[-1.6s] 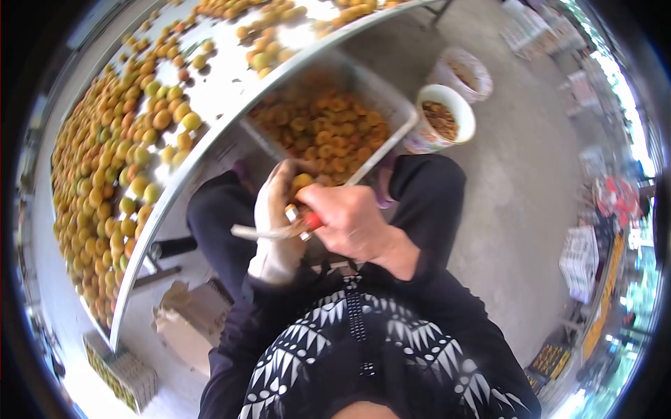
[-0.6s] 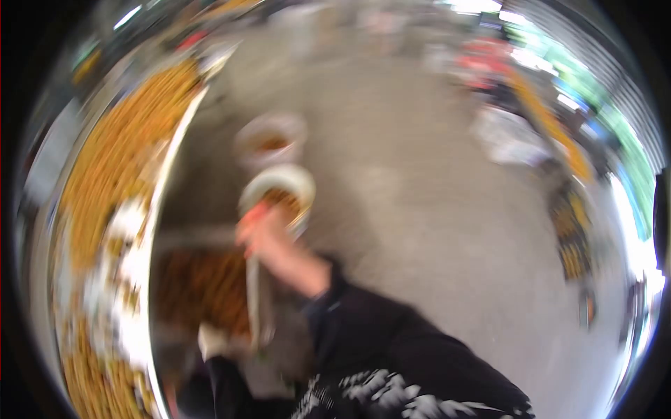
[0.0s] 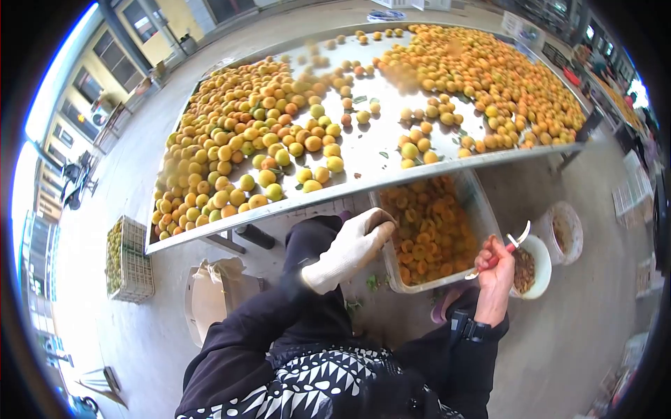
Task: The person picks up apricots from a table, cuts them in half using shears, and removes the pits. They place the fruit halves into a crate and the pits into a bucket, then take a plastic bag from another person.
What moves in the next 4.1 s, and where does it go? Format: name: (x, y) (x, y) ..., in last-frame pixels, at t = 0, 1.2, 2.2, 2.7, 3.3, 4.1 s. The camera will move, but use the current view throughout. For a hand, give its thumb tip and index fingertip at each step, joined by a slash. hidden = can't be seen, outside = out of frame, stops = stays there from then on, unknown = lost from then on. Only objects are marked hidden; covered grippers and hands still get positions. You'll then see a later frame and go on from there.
red-handled curved pitting knife: (510, 248) (480, 229) (474, 307) (448, 339) (431, 348) (391, 309)
yellow-orange apricot: hidden (305, 136) (434, 303) (411, 331) (393, 324) (327, 290)
left hand: (391, 225)/(393, 226) (306, 145)/(301, 131) (397, 326)/(411, 275) (407, 359)/(417, 307) (395, 345)/(400, 299) (328, 321)/(335, 258)
right hand: (495, 238)/(493, 236) (462, 225)/(460, 225) (447, 304)/(438, 286) (418, 335)/(420, 319) (403, 328)/(406, 325) (382, 319)/(384, 315)

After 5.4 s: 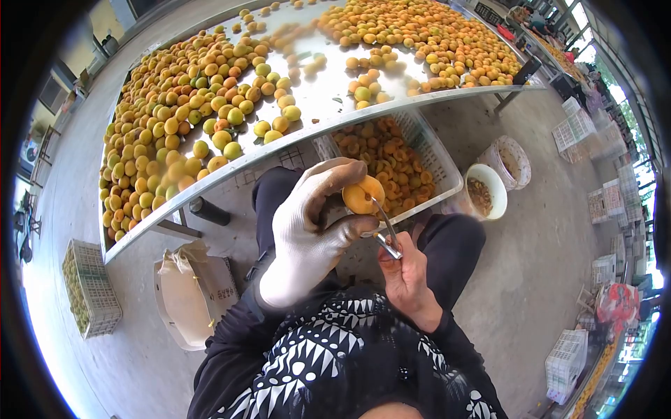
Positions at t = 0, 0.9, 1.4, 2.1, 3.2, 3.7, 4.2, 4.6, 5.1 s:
red-handled curved pitting knife: (390, 243) (374, 225) (387, 216) (382, 214) (391, 214) (393, 217) (413, 172) (416, 177) (405, 178)
yellow-orange apricot: (363, 194) (359, 190) (373, 178) (374, 177) (384, 182) (373, 176) hidden hidden hidden
left hand: (378, 233)/(355, 168) (360, 186)/(358, 171) (379, 175)/(377, 165) (369, 165)/(376, 168) (371, 154)/(390, 179) (360, 151)/(381, 174) (417, 173)/(407, 183) (392, 163)/(402, 179) (384, 172)/(395, 184)
right hand: (376, 256)/(384, 248) (366, 238)/(377, 233) (379, 224)/(392, 227) (375, 220)/(385, 225) (386, 227)/(402, 227) (388, 227)/(400, 229) (409, 168)/(391, 174) (410, 173)/(418, 188) (401, 178)/(417, 192)

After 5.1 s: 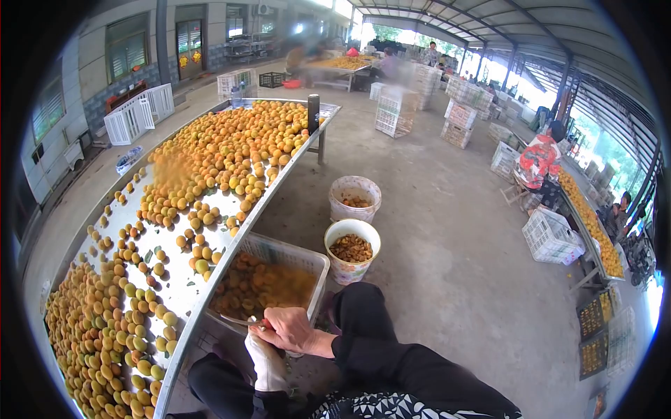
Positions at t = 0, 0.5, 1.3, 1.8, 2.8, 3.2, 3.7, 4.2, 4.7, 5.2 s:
red-handled curved pitting knife: (258, 324) (299, 309) (291, 301) (291, 320) (281, 286) (280, 288) (278, 290) (274, 291) (269, 319) (278, 316)
yellow-orange apricot: hidden (244, 330) (254, 330) (262, 327) (262, 330) (261, 335) (263, 335) (259, 335) (239, 327) (262, 329)
left hand: (250, 323)/(264, 324) (228, 323)/(246, 320) (228, 320)/(255, 320) (235, 322)/(262, 315) (237, 320)/(257, 322) (240, 320)/(258, 326) (245, 318)/(261, 325) (242, 317)/(258, 328) (221, 328)/(241, 315) (266, 338)/(254, 316)
right hand: (255, 327)/(274, 325) (276, 321)/(284, 316) (270, 298)/(266, 308) (261, 325)/(260, 320) (267, 278)/(272, 300) (265, 281)/(273, 301) (264, 282)/(273, 302) (264, 280)/(267, 298) (254, 321)/(260, 333) (265, 326)/(267, 335)

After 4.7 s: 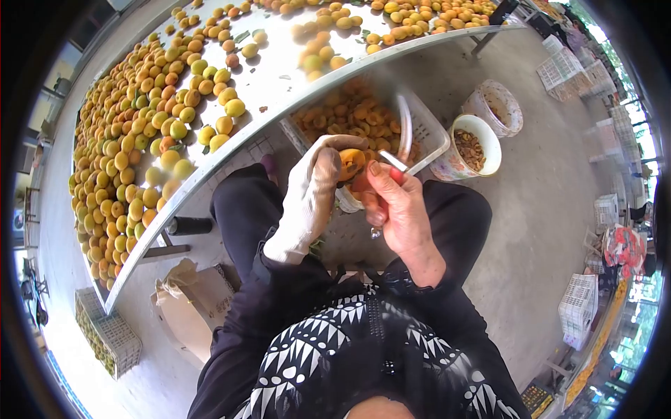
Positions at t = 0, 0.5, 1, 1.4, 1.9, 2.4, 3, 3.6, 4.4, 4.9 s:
red-handled curved pitting knife: (396, 175) (403, 177) (403, 200) (403, 205) (392, 211) (391, 217) (383, 231) (414, 253) (504, 234) (525, 157)
yellow-orange apricot: (350, 163) (378, 184) (392, 217) (392, 222) (394, 223) (390, 221) (386, 219) (350, 205) hidden hidden
small apricot piece: hidden hidden hidden hidden hidden hidden hidden (396, 235) (480, 210) hidden
left hand: (328, 152)/(357, 145) (375, 198)/(378, 158) (381, 222)/(399, 198) (386, 226)/(399, 203) (394, 226)/(401, 207) (404, 227)/(408, 208) (389, 228)/(400, 209) (350, 195)/(355, 197) (385, 142)/(383, 141) (366, 177)/(363, 169)
right hand: (374, 165)/(369, 185) (383, 181)/(373, 192) (390, 221)/(385, 229) (385, 223)/(388, 233) (374, 219)/(366, 223) (382, 225)/(379, 219) (376, 236)/(385, 231) (395, 240)/(399, 235) (485, 214)/(481, 209) (515, 151)/(516, 147)

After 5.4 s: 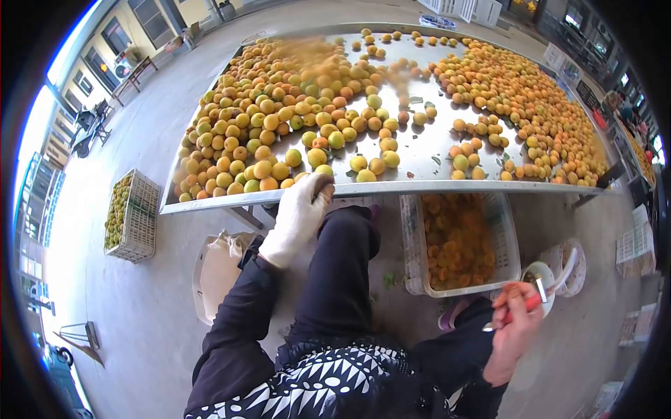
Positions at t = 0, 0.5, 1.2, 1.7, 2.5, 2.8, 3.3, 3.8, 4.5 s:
red-handled curved pitting knife: (532, 302) (445, 262) (447, 269) (485, 259) (492, 351) (485, 351) (484, 355) (498, 379) (495, 361)
reddish-orange apricot: hidden hidden hidden (450, 191) (471, 332) (465, 339) (472, 360) (475, 357) (478, 354)
left hand: (330, 187)/(328, 181) (331, 94)/(328, 88) (343, 98)/(338, 96) (445, 205)/(456, 175) (448, 342)/(491, 318) (449, 359)/(482, 330) (464, 387)/(488, 343) (468, 384)/(503, 366) (456, 366)/(493, 342)
right hand: (515, 288)/(511, 286) (423, 260)/(420, 262) (429, 264)/(425, 267) (468, 252)/(460, 243) (473, 344)/(472, 326) (466, 348)/(468, 329) (466, 361)/(458, 343) (482, 382)/(479, 369) (487, 361)/(474, 356)

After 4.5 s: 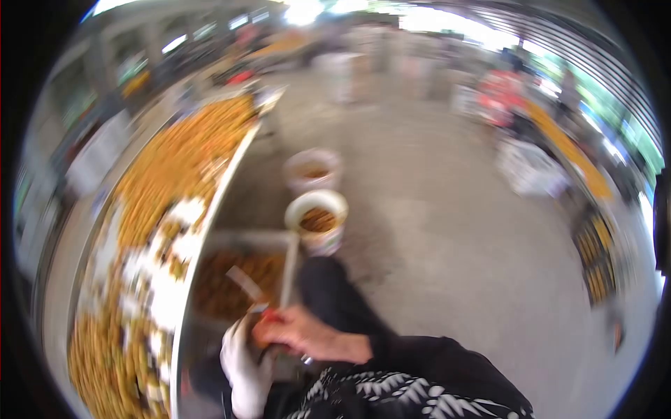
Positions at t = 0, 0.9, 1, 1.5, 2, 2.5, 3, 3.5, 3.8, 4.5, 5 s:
red-handled curved pitting knife: (268, 315) (257, 340) (249, 340) (163, 314) (150, 314) (153, 312) (154, 305) (161, 300) (163, 314) stops
left hand: (279, 345)/(250, 316) (151, 376)/(147, 372) (154, 383)/(146, 380) outside outside outside outside outside outside unknown
right hand: (258, 327)/(260, 335) (245, 345)/(244, 346) (237, 344)/(236, 344) (167, 323)/(158, 313) (157, 320)/(148, 311) (159, 315)/(156, 312) (158, 308)/(156, 305) (167, 306)/(158, 297) (163, 314)/(162, 302) (208, 292)/(202, 291) (361, 197)/(352, 197)

